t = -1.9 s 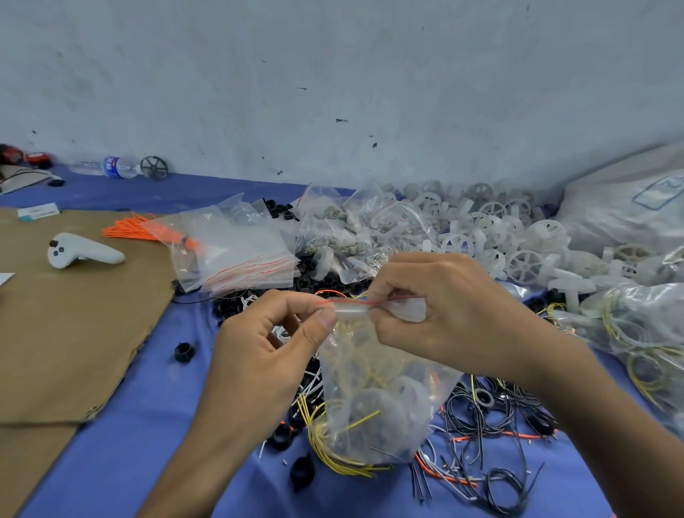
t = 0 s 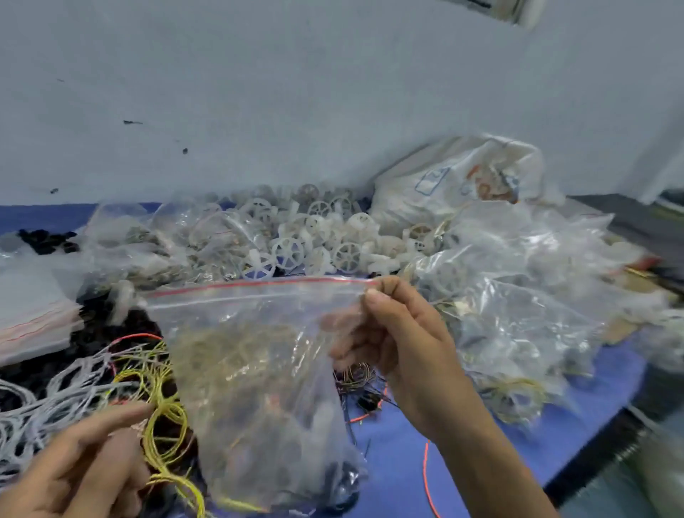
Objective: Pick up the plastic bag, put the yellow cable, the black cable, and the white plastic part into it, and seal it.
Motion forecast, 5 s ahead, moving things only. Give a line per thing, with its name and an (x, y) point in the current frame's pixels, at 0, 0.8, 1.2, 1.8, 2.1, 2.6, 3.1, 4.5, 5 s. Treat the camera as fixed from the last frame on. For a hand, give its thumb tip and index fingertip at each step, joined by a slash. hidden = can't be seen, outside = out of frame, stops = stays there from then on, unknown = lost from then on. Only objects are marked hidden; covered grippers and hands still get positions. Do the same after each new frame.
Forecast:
clear zip bag with red strip: (32, 304) (32, 304) (32, 304) (32, 304) (32, 304) outside outside hidden hidden

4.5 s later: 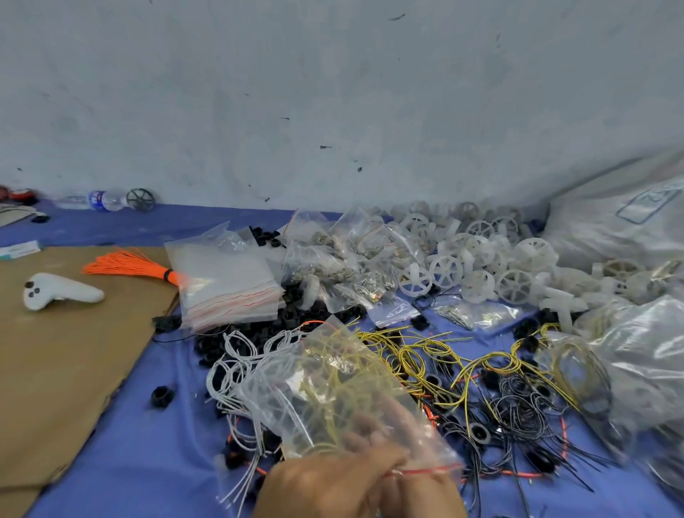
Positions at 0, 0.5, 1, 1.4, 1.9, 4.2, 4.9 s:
clear zip bag with red strip: hidden hidden hidden (298, 377) (309, 382) hidden (348, 375)
coiled yellow cable: (433, 355) (433, 355) (433, 355) (427, 351) (429, 345) hidden (348, 376)
coiled black cable: (524, 411) (524, 411) (524, 411) (524, 411) (524, 411) (524, 411) (532, 424)

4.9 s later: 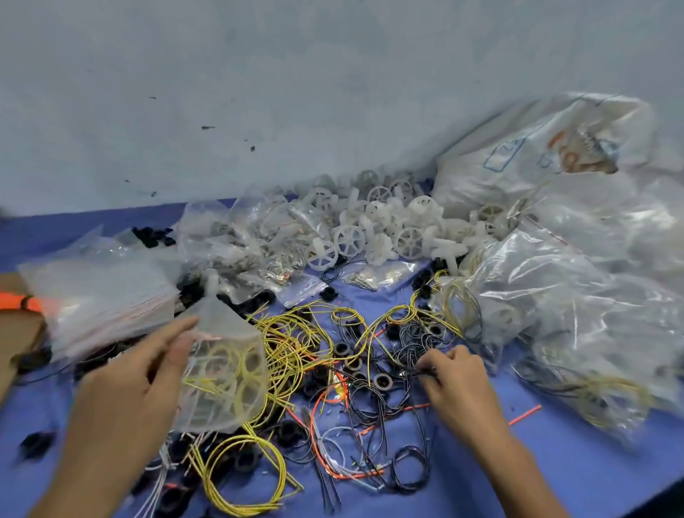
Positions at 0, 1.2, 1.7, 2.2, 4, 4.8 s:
clear zip bag with red strip: (219, 368) (246, 377) (265, 402) (245, 391) (175, 399) (207, 397)
coiled yellow cable: (222, 368) (233, 369) (261, 374) (254, 366) (219, 361) (255, 363)
coiled black cable: (425, 361) hidden (235, 351) (238, 353) hidden hidden
coiled white cable: hidden (101, 379) (101, 379) (117, 348) (171, 396) hidden
left hand: (185, 338)/(200, 316) (282, 428)/(294, 382) (201, 387)/(220, 356) (95, 336)/(99, 345) (189, 394)/(189, 415) unknown

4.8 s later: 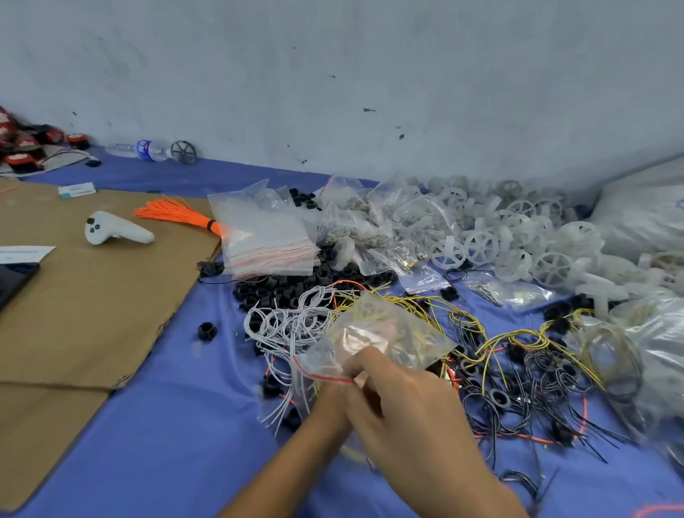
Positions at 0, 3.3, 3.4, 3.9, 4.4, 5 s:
clear zip bag with red strip: (374, 342) hidden (437, 284) (519, 249) (461, 260) (463, 271)
coiled yellow cable: (390, 331) hidden (432, 287) (446, 286) (457, 286) (452, 290)
small packet of metal parts: hidden (367, 218) (367, 218) (350, 225) (355, 154) (451, 251)

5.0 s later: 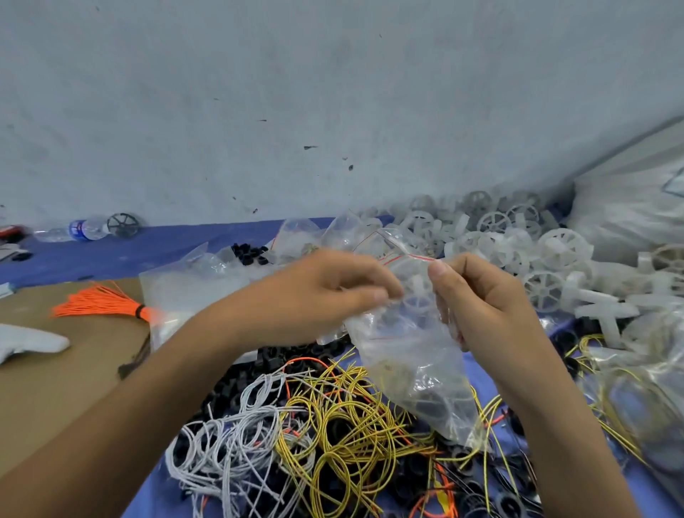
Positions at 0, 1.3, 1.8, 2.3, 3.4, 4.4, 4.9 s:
clear zip bag with red strip: (417, 352) (399, 360) (412, 373) (398, 366) (426, 360) (446, 362) (438, 352)
coiled yellow cable: (406, 385) (400, 398) (404, 395) (392, 386) (421, 368) hidden hidden
small packet of metal parts: (401, 320) (395, 381) (404, 380) (392, 382) (418, 380) hidden hidden
clear packet of brass parts: hidden (329, 254) (345, 295) (368, 275) hidden hidden hidden
white plastic wheel: hidden hidden hidden hidden (423, 273) (419, 321) (452, 349)
left hand: (388, 293)/(407, 291) (335, 177)/(315, 217) (347, 253)/(332, 254) (333, 262)/(330, 256) (407, 262)/(402, 258) (412, 322)/(402, 306) (429, 248)/(435, 251)
right hand: (437, 264)/(444, 302) (413, 278)/(415, 305) (419, 275)/(421, 303) (404, 297)/(418, 326) (438, 300)/(448, 326) (440, 287)/(454, 315) (452, 304)/(468, 328)

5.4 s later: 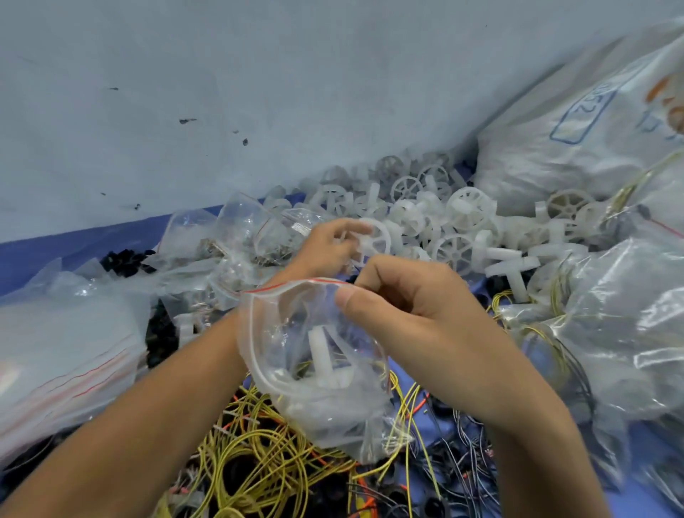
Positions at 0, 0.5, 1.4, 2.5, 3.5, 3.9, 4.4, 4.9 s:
clear zip bag with red strip: (321, 368) (306, 393) (308, 390) (232, 366) (223, 416) (230, 422) (222, 421) (215, 413)
coiled yellow cable: hidden hidden hidden (240, 446) (223, 492) (232, 488) (231, 486) (216, 483)
white plastic wheel: (329, 374) (306, 408) (324, 427) (218, 417) (198, 455) (205, 454) (201, 455) (197, 450)
white plastic wheel: (369, 241) (243, 318) (306, 406) (217, 387) (212, 434) (223, 430) (222, 435) (217, 428)
left hand: (353, 238)/(367, 232) (211, 313)/(242, 312) (228, 328)/(224, 321) (117, 314)/(74, 277) (199, 349)/(192, 313) (190, 355)/(180, 315) (202, 361)/(200, 347) (155, 341)/(152, 336)
right hand: (342, 289)/(367, 321) (320, 294)/(346, 330) (299, 400)/(296, 313) (338, 255)/(321, 255) (210, 353)/(213, 351) (225, 351)/(238, 345) (215, 352)/(231, 347) (245, 328)/(247, 328)

